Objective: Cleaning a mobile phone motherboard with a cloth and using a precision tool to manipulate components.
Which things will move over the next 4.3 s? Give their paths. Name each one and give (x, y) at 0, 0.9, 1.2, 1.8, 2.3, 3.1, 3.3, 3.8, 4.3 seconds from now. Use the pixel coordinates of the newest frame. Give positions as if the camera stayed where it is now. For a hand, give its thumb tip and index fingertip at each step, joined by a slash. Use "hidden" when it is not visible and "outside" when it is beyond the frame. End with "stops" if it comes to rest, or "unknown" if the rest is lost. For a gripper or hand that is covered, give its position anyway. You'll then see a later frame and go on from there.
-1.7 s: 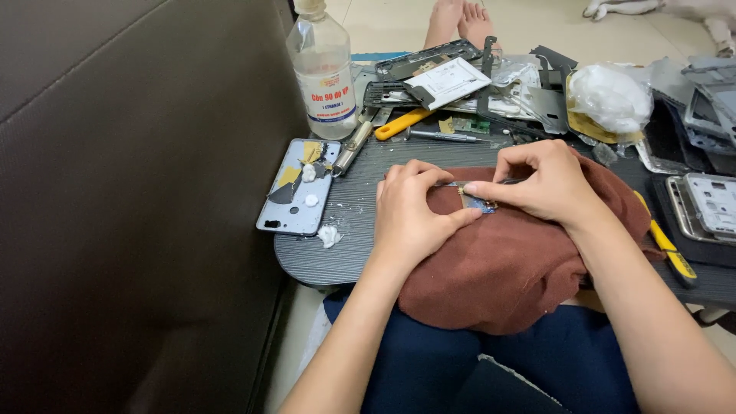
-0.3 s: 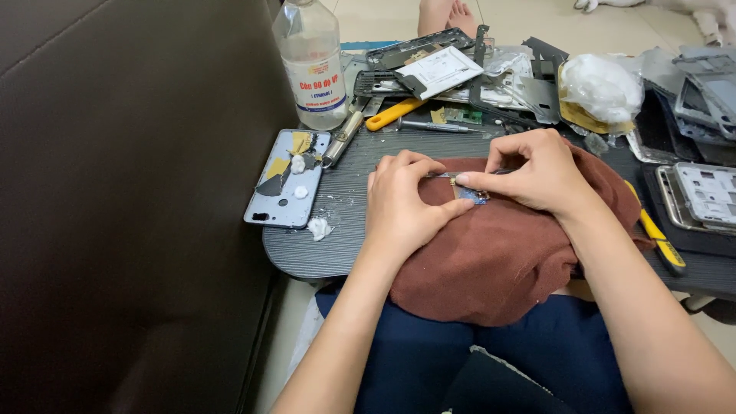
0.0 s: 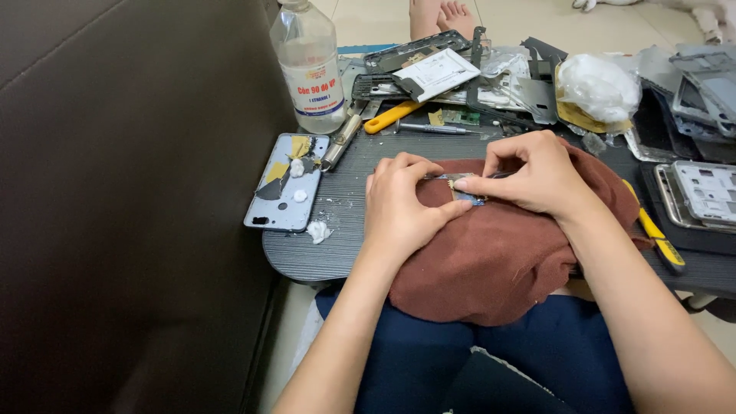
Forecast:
thin dark metal tweezers: (501, 175) (503, 171) (507, 169) (502, 178) (508, 173) (514, 171) (511, 176) (516, 171) (518, 174)
right hand: (466, 184)/(486, 183) (464, 179)/(488, 181) (467, 178)/(497, 174) (462, 190)/(490, 187) (466, 181)/(491, 182) (476, 178)/(502, 179) (470, 184)/(496, 184) (477, 179)/(505, 183) (478, 182)/(505, 186)

